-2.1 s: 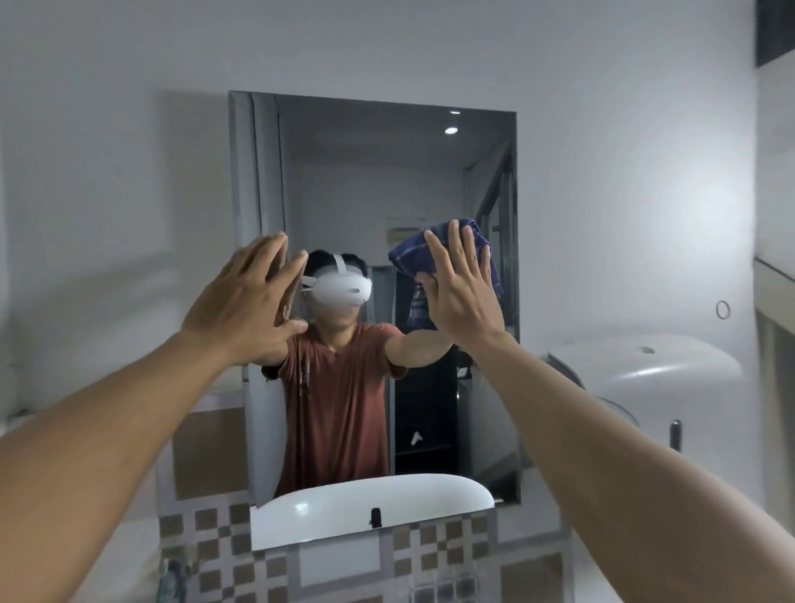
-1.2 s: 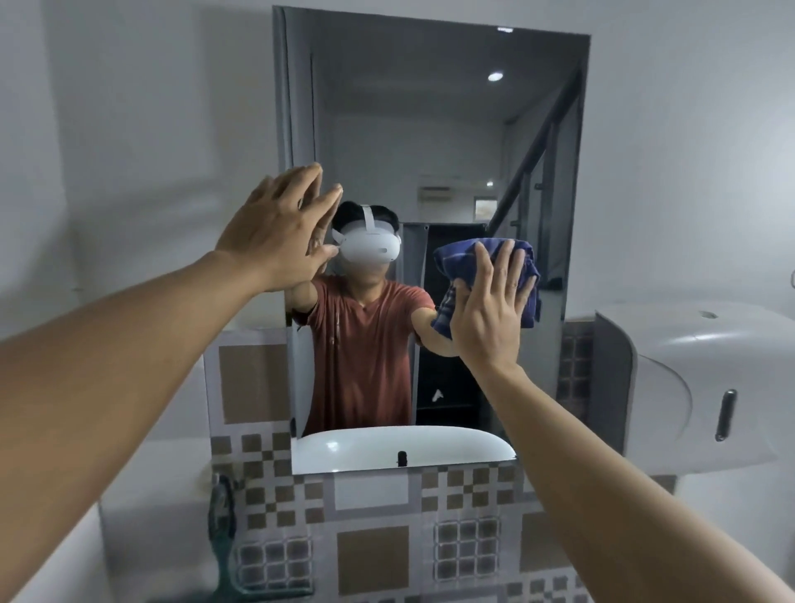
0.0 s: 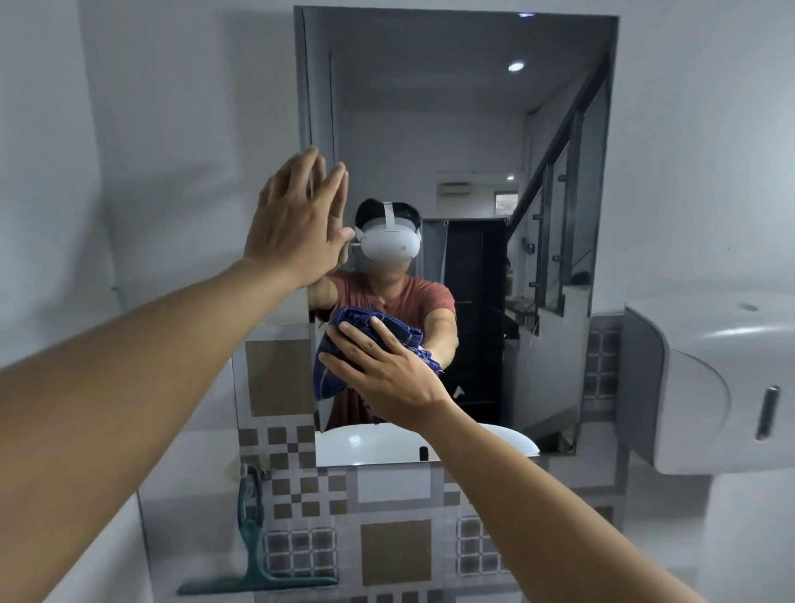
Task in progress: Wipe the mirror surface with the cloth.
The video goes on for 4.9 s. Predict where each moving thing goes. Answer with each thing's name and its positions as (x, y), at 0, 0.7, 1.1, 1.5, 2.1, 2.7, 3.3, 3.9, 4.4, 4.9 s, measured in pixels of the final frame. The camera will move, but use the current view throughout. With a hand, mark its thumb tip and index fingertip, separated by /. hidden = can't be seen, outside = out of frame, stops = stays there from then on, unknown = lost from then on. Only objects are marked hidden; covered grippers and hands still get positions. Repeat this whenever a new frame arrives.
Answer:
blue plaid cloth: (363, 348) (495, 304) (552, 309) (543, 360) (401, 359) (359, 414) (466, 388) (551, 386) (518, 434) (419, 410)
left hand: (351, 231)/(337, 166) (363, 295)/(356, 232) (367, 309)/(354, 243) (357, 302)/(352, 241) (349, 296)/(350, 236) (345, 306)/(349, 249) (363, 347)/(365, 292) (368, 353)/(372, 298) (354, 359)/(353, 299) (356, 357)/(346, 294)
right hand: (361, 376)/(328, 346) (476, 326)/(477, 286) (540, 315)/(554, 279) (534, 363)/(552, 328) (384, 384)/(377, 344) (347, 445)/(321, 423) (459, 416)/(442, 369) (539, 390)/(555, 355) (507, 442)/(522, 403) (404, 437)/(399, 395)

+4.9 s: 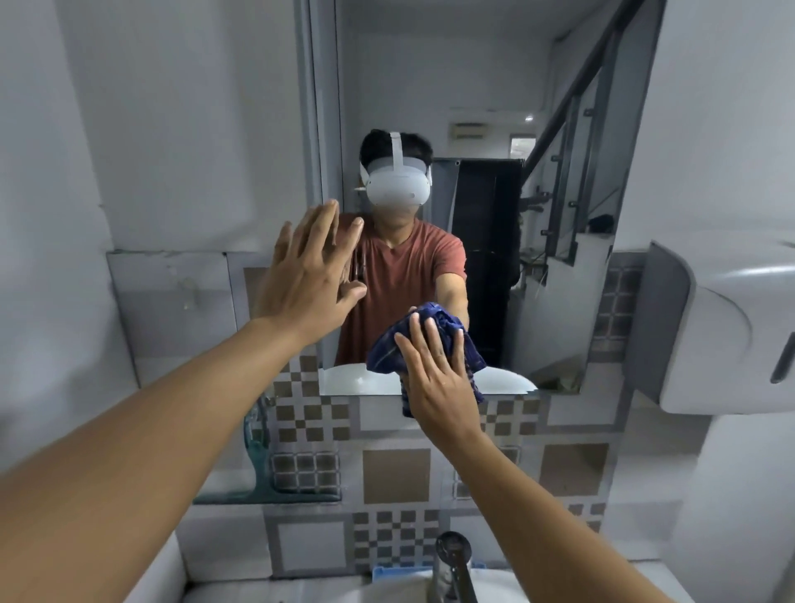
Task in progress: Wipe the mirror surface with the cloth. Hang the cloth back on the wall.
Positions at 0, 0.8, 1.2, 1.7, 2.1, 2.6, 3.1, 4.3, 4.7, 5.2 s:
blue plaid cloth: (425, 346) (458, 364) (547, 372) (500, 400) (404, 370) (342, 428) (362, 463) (171, 282) (175, 299) (170, 309)
left hand: (361, 288)/(351, 220) (361, 303)/(364, 242) (361, 300)/(360, 241) (357, 287)/(356, 225) (359, 285)/(353, 225) (356, 280)/(352, 218) (355, 376)/(369, 368) (124, 247)/(130, 231) (142, 255)/(164, 248) (158, 273)/(167, 262)
right hand: (408, 371)/(405, 329) (452, 392)/(431, 347) (539, 372)/(559, 338) (489, 414)/(507, 367) (391, 396)/(370, 353) (334, 446)/(305, 425) (385, 425)/(366, 398) (211, 236)/(179, 214) (214, 269)/(191, 250) (178, 291)/(172, 263)

